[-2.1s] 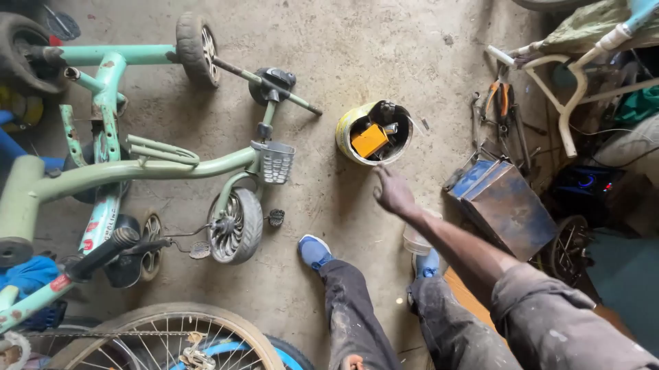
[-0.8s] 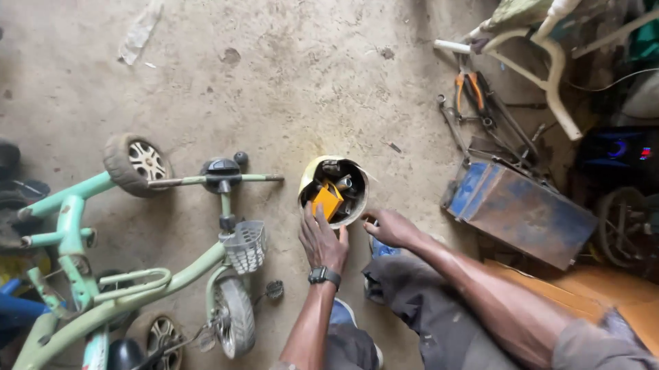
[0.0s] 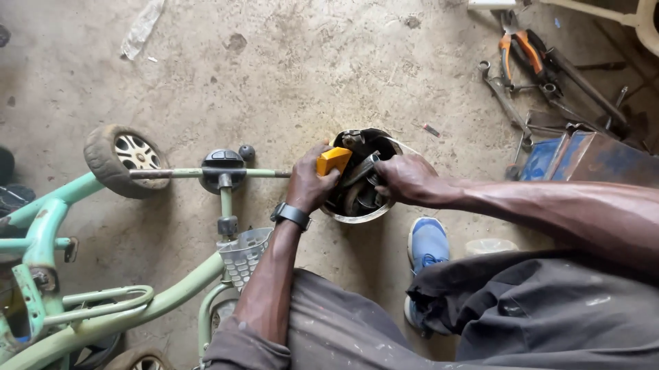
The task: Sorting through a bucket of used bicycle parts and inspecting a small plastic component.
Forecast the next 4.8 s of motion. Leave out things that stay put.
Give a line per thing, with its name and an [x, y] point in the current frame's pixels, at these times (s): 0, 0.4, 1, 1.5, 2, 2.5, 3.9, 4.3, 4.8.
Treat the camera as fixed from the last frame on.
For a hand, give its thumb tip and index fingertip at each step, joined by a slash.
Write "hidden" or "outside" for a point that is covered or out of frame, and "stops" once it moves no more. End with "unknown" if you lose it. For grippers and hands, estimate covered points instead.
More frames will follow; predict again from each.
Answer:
small orange box: [333, 160] [292, 168] [398, 229] [384, 246] stops
dark axle spindle: [376, 177] [384, 154] [409, 211] [397, 213] stops
silver metal tube: [359, 171] [359, 171] [359, 171] [359, 171] [355, 178] [295, 151] [282, 167] [288, 146] [265, 136]
thin ribbed metal rod: hidden hidden hidden hidden hidden hidden [292, 163] [301, 152] [275, 128]
small spoked plastic wheel: [356, 198] [356, 198] [356, 198] [356, 198] [356, 198] [356, 198] [355, 154] [337, 156] [307, 154]
left hand: [336, 171]/[334, 148] [299, 162]/[290, 152] [394, 241]/[390, 222] [437, 268]/[424, 248] [323, 205]/[319, 192] [311, 165]/[312, 175] [298, 177]/[300, 190] [306, 158]/[312, 158] [284, 143]/[285, 145]
right hand: [380, 190]/[388, 181] [405, 151]/[404, 145] [417, 208]/[422, 203] [386, 159]/[382, 156] [371, 181]/[365, 171] [359, 175]/[354, 154] [368, 149]/[366, 132] [352, 151]/[352, 132] [359, 135]/[352, 136]

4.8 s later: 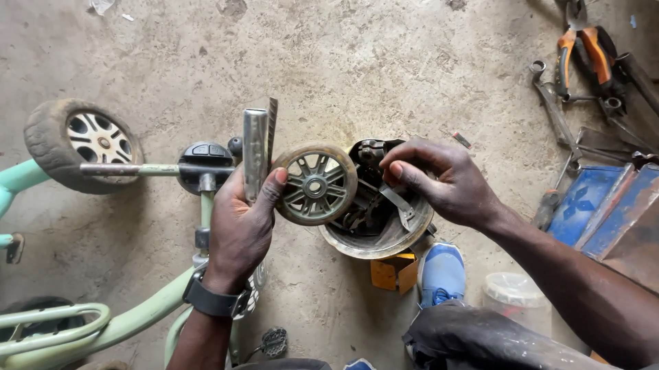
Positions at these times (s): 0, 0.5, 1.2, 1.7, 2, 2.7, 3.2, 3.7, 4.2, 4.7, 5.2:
silver metal tube: [254, 153] [257, 144] [229, 149] [265, 150] [260, 152] [298, 166] [252, 176] [238, 188] [261, 181] [258, 170] [234, 175]
thin ribbed metal rod: [270, 144] [276, 131] [242, 143] [275, 138] [272, 145] [316, 163] [266, 174] [250, 188] [276, 176] [273, 166] [245, 171]
small spoked plastic wheel: [314, 185] [314, 174] [291, 178] [313, 183] [315, 185] [352, 212] [312, 217] [297, 231] [318, 225] [316, 205] [294, 209]
black handlebar stem: [371, 153] [371, 153] [394, 187] [468, 182] [539, 169] [431, 238] [373, 264] stops
bent silver metal bracket: [397, 203] [397, 203] [397, 203] [397, 203] [397, 203] [397, 203] [397, 203] [394, 199] [530, 173] [448, 227] [448, 227]
left hand: [281, 169]/[283, 169] [280, 159]/[281, 159] [260, 160]/[261, 163] [290, 169]/[288, 174] [289, 174]/[284, 175] [327, 188]/[323, 203] [281, 201]/[280, 210] [266, 213]/[266, 214] [291, 212]/[288, 210] [289, 184]/[290, 199] [263, 194]/[264, 201]
right hand: [392, 166]/[382, 166] [407, 161]/[396, 152] [393, 205]/[384, 203] [477, 190]/[505, 191] [608, 145]/[636, 152] [435, 216]/[438, 204] [395, 205]/[389, 193] [388, 199]/[404, 197] [558, 156]/[572, 161] [436, 183]/[432, 180] [382, 223]/[372, 210]

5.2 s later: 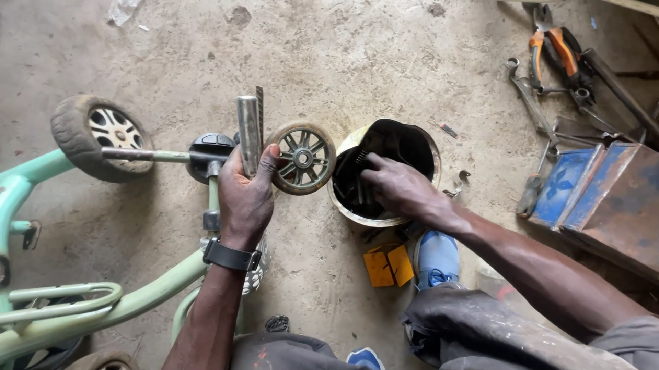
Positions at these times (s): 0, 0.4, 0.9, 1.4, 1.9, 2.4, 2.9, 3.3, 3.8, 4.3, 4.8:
silver metal tube: [248, 136] [238, 141] [246, 136] [256, 132] [261, 127] [246, 129] [233, 100] [297, 105] [381, 124] [423, 156] [378, 157]
thin ribbed metal rod: [261, 123] [251, 130] [257, 124] [268, 120] [272, 117] [258, 118] [246, 89] [308, 88] [397, 133] [450, 145] [439, 193]
small spoked plastic wheel: [302, 158] [298, 160] [302, 156] [308, 155] [314, 150] [299, 150] [280, 130] [325, 146] [394, 179] stops
silver derailleur: hidden hidden hidden [375, 184] [413, 161] [415, 153] [457, 132] [386, 187] [386, 187] hidden hidden
left hand: [275, 142]/[275, 153] [269, 143]/[269, 154] [275, 142]/[275, 151] [285, 138]/[285, 149] [287, 137]/[285, 149] [274, 138]/[271, 149] [253, 117]/[253, 132] [313, 131]/[308, 130] [369, 150]/[358, 154] [398, 174]/[398, 160] [370, 180]/[360, 174]
right hand: [379, 193]/[370, 181] [384, 188]/[382, 178] [392, 184]/[387, 171] [399, 183]/[405, 180] [432, 163]/[449, 170] [435, 153]/[447, 157] [504, 136]/[516, 122] [465, 125]/[465, 131] [502, 146]/[495, 147] [454, 196]/[454, 184] [468, 169]/[459, 158]

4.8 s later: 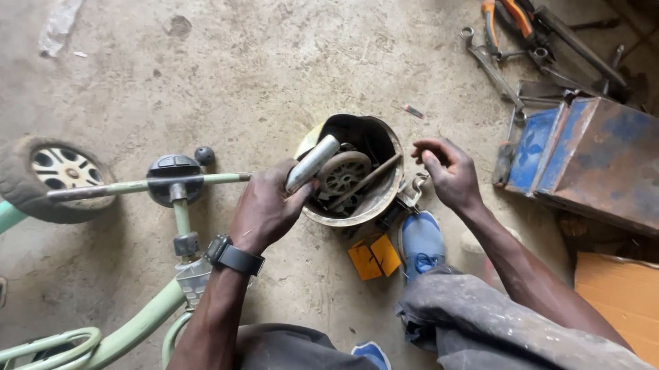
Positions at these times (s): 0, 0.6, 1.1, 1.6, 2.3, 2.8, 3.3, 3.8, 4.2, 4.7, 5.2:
small orange box: [374, 257] [374, 257] [374, 257] [374, 257] [374, 257] [374, 257] [374, 257] [374, 257] [375, 264] [337, 184] [357, 165]
dark axle spindle: [390, 217] [390, 217] [390, 217] [390, 217] [406, 231] [420, 245] [331, 223] [358, 199] [349, 198] stops
silver metal tube: [312, 163] [332, 188] [321, 201] [317, 197] [312, 192] stops
black handlebar stem: hidden hidden hidden [397, 191] [405, 195] [451, 148] [376, 143] [351, 128] stops
bent silver metal bracket: [414, 192] [415, 188] [404, 160] [327, 170] stops
left hand: [318, 184]/[309, 179] [313, 186]/[329, 168] [306, 203]/[322, 196] [344, 209]/[351, 201] [407, 216]/[395, 211] [423, 274]/[417, 268] [336, 244]/[331, 232] [362, 216]/[348, 192] [290, 190]/[268, 173] [317, 206]/[295, 202] [314, 221]/[297, 204]
right hand: [424, 153]/[413, 143] [426, 195]/[408, 178] [381, 179]/[385, 144] [406, 202]/[400, 188] [431, 203]/[426, 205] [526, 184]/[537, 174] [424, 144]/[369, 126] [415, 197]/[399, 193] [382, 264]/[374, 250] [370, 190]/[342, 190] [384, 172]/[378, 125]

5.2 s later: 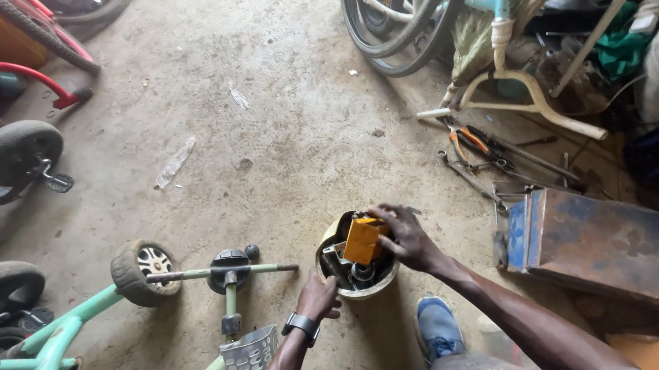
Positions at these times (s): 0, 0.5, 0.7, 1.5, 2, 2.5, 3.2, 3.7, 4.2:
yellow and white bucket: [357, 255] [357, 253] [359, 250] outside outside outside outside stops
small orange box: [362, 239] outside stops
left hand: [333, 278]/[321, 270] [343, 268]/[332, 239] [345, 260]/[339, 244] outside unknown
right hand: [379, 239]/[371, 209] [400, 245]/[389, 210] [411, 240]/[408, 208] unknown

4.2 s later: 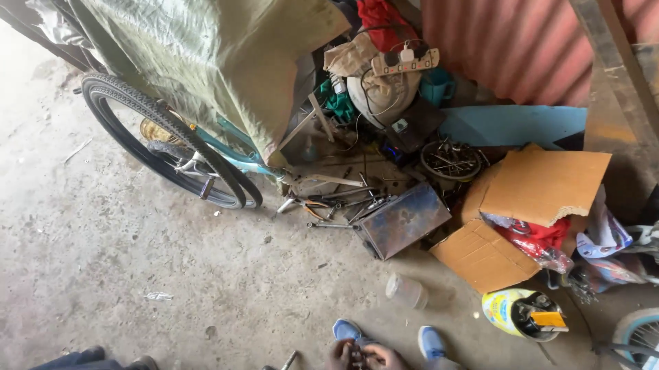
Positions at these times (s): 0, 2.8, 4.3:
left hand: [347, 342]/[354, 342] outside outside
right hand: [367, 360]/[361, 348] outside outside

